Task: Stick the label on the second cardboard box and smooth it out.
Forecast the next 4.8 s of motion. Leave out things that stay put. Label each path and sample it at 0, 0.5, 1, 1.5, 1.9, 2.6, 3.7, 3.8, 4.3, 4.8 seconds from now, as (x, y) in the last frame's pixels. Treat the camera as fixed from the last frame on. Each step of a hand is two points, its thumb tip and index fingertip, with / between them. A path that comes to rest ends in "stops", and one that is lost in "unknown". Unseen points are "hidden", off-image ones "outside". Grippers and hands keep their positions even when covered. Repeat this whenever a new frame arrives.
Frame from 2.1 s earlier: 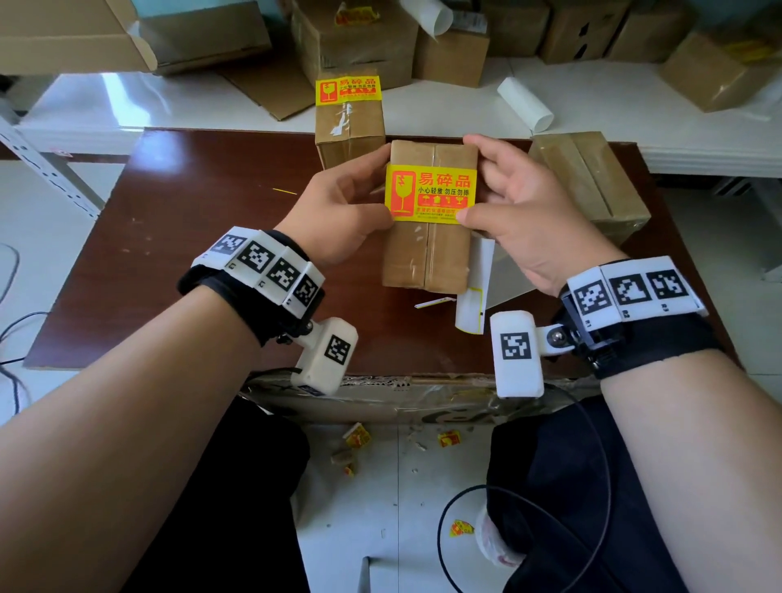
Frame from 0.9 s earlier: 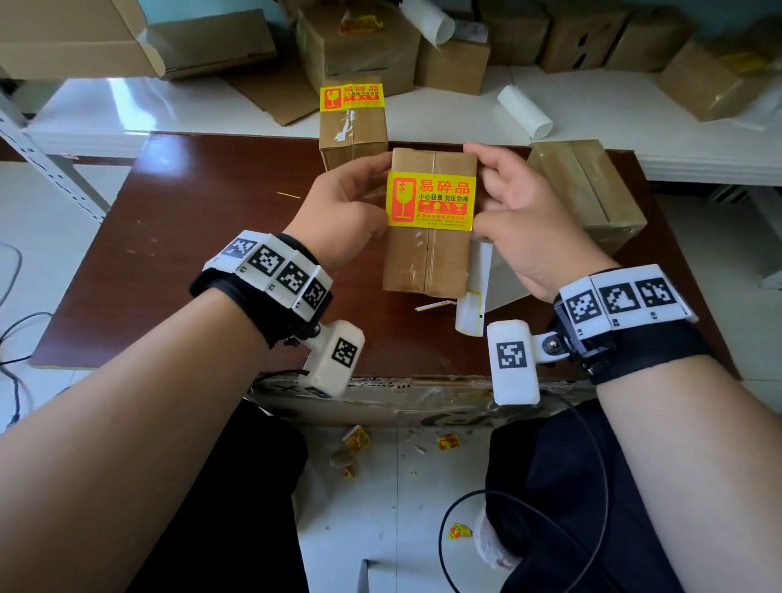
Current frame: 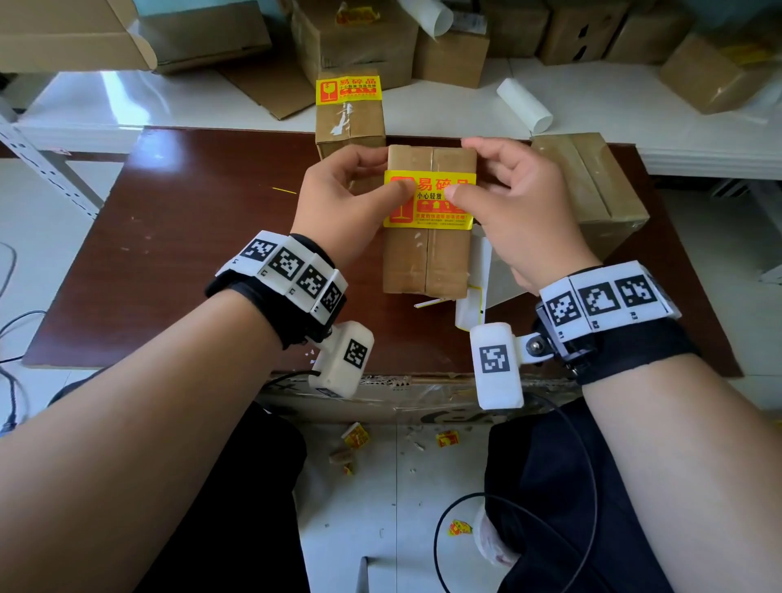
left hand: (407, 184)/(395, 164) (378, 166)/(393, 159) (425, 192)/(394, 166) (405, 205)/(399, 161) (408, 204)/(403, 155) (381, 212)/(400, 157) (429, 190)/(391, 159) (429, 191)/(393, 157) (394, 212)/(396, 161) (421, 195)/(398, 161)
right hand: (449, 193)/(465, 144) (467, 182)/(468, 140) (436, 196)/(463, 149) (457, 219)/(467, 153) (466, 226)/(467, 153) (475, 232)/(468, 155) (432, 186)/(460, 145) (437, 188)/(461, 147) (468, 222)/(469, 152) (430, 197)/(466, 150)

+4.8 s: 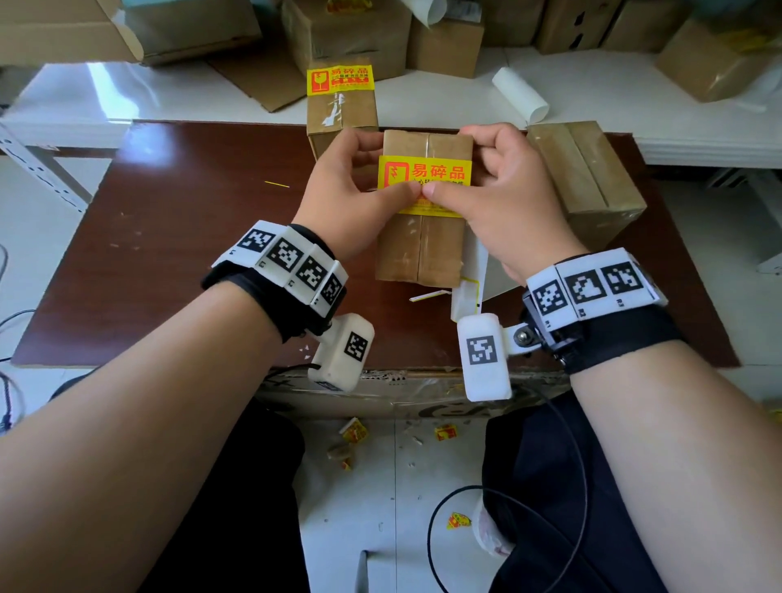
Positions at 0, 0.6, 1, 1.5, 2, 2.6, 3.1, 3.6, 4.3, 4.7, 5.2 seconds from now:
left hand: (415, 186)/(391, 151) (391, 136)/(392, 160) (380, 138)/(380, 165) (393, 195)/(394, 152) (418, 170)/(390, 153) (416, 181)/(397, 153) (432, 214)/(405, 152) (415, 160)/(373, 160) (411, 181)/(389, 145) (372, 142)/(386, 144) (390, 189)/(392, 142)
right hand: (424, 188)/(460, 139) (453, 148)/(453, 136) (462, 154)/(456, 139) (460, 205)/(463, 138) (424, 175)/(455, 139) (422, 194)/(456, 140) (434, 163)/(474, 147) (404, 191)/(446, 143) (421, 186)/(453, 139) (474, 140)/(453, 133) (439, 202)/(452, 137)

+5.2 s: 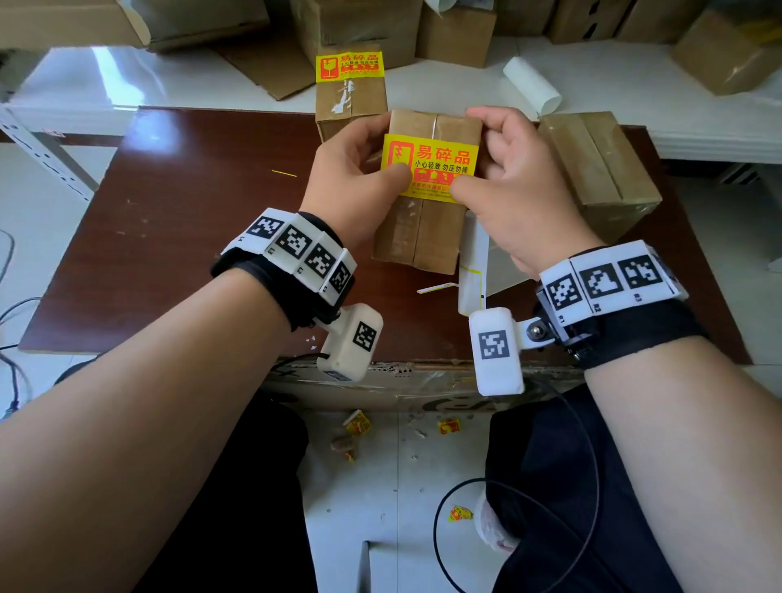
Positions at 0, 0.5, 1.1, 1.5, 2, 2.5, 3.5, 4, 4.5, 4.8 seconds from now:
left hand: (400, 178)/(403, 130) (416, 167)/(403, 126) (443, 172)/(411, 131) (418, 143)/(396, 136) (399, 134)/(393, 134) (390, 161)/(395, 135) (382, 146)/(394, 142) (389, 209)/(403, 138) (437, 174)/(404, 153) (384, 117)/(389, 163)
right hand: (450, 192)/(464, 125) (428, 174)/(466, 123) (469, 135)/(478, 125) (456, 165)/(464, 123) (473, 146)/(464, 118) (460, 179)/(469, 125) (464, 212)/(467, 129) (452, 188)/(474, 126) (458, 153)/(472, 120) (471, 142)/(470, 118)

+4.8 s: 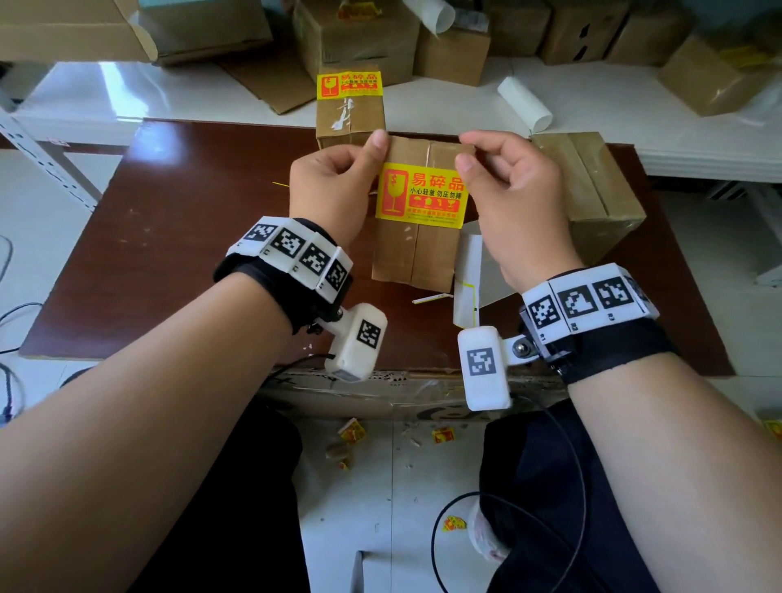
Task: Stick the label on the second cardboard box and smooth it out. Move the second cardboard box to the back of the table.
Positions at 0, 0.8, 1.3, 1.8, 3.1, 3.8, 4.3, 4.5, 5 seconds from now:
taped cardboard box with yellow label: (420, 215) (422, 212) (419, 214) (419, 214) (383, 233) (410, 93) (460, 125) (453, 145) (456, 139)
left hand: (382, 136)/(386, 179) (397, 148)/(397, 163) (398, 151)/(398, 164) (397, 151)/(397, 165) (325, 133)/(321, 191) (319, 82)/(368, 113) (434, 127)/(461, 135) (454, 167)/(449, 145) (429, 148)/(433, 165)
right hand: (465, 161)/(464, 139) (452, 234)/(456, 144) (466, 171)/(465, 139) (473, 168)/(471, 141) (453, 153)/(432, 200) (500, 90)/(455, 90) (502, 77)/(470, 105) (455, 135)/(462, 124) (469, 152)/(469, 136)

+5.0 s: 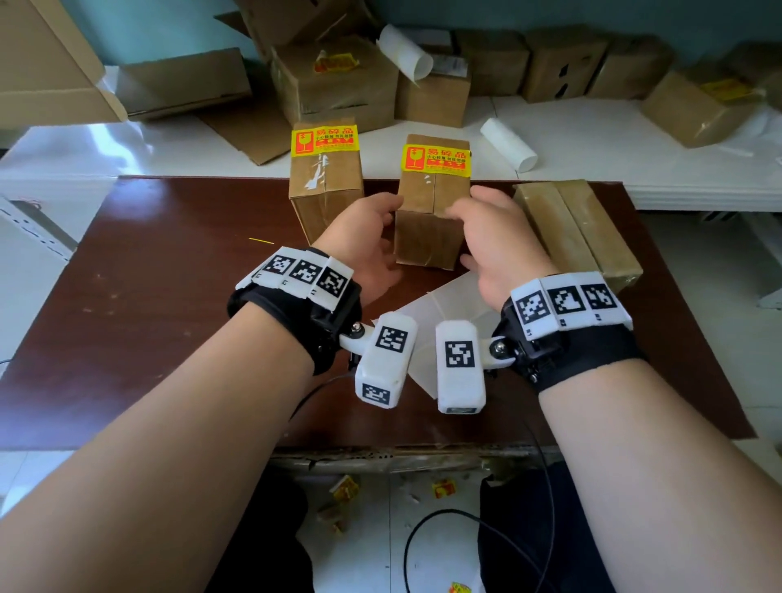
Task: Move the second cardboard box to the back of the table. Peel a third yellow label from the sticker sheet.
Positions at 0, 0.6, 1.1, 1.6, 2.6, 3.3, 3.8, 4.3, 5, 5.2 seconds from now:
taped cardboard box with yellow label: (433, 200) (421, 188) stops
white sticker backing sheet: (434, 318) (434, 318) (451, 327) (443, 335) (443, 330) (460, 257) (449, 236) (432, 249) (407, 244) (426, 259)
yellow fragile label: hidden hidden hidden hidden hidden (480, 252) (445, 264) (430, 279) (403, 227) (425, 220)
left hand: (407, 205)/(414, 219) (408, 227)/(401, 246) (464, 285)/(451, 300) (458, 307)/(449, 269) (465, 278)/(458, 279) (479, 271)/(473, 258) (425, 247)/(418, 239) (438, 263)/(406, 185) (401, 228)/(359, 181) (404, 246)/(381, 194)
right hand: (450, 207)/(450, 189) (470, 225)/(466, 214) (467, 329)/(464, 318) (466, 318)/(469, 300) (478, 309)/(483, 300) (472, 270)/(461, 251) (451, 261)/(438, 256) (441, 255)/(449, 279) (411, 270)/(411, 247) (429, 261)/(428, 250)

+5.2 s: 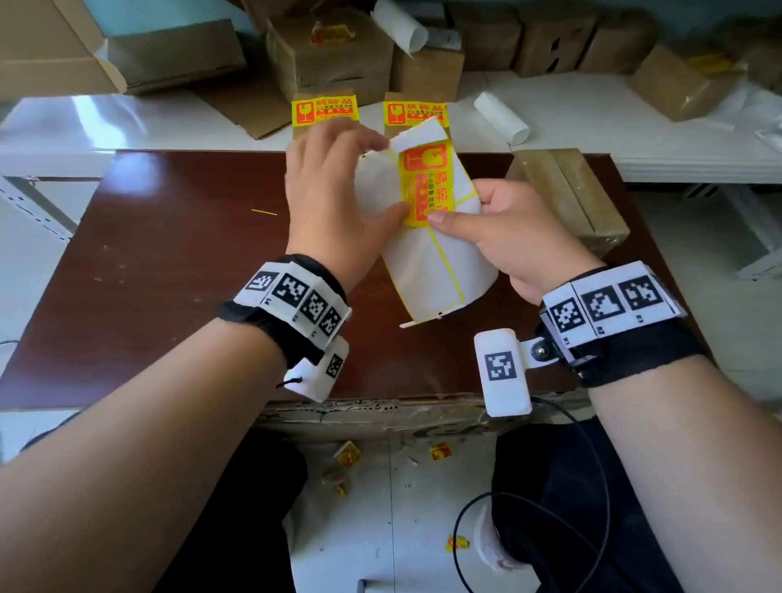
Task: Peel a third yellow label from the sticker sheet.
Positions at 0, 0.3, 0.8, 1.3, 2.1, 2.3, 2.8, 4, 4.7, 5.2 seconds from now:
white sticker backing sheet: (425, 226) (445, 223) (454, 229) (451, 231) (439, 246) (441, 248) (438, 249) (384, 284) (299, 295) (299, 295)
yellow fragile label: (426, 182) (442, 169) (448, 170) (442, 174) (436, 179) (435, 181) (429, 192) (401, 160) (502, 174) (522, 203)
left hand: (407, 207)/(385, 157) (441, 212)/(436, 200) (428, 199)/(432, 202) (420, 194)/(422, 200) (415, 192)/(413, 199) (411, 190)/(410, 197) (396, 181)/(400, 187) (369, 141)/(383, 151) (500, 223)/(506, 198) (489, 186)/(490, 170)
right hand: (431, 223)/(429, 211) (454, 197)/(440, 196) (465, 206)/(448, 214) (466, 211)/(452, 211) (446, 215)/(438, 208) (447, 221)/(441, 208) (444, 240)/(439, 222) (414, 249)/(407, 231) (491, 193)/(481, 182) (535, 207)/(524, 190)

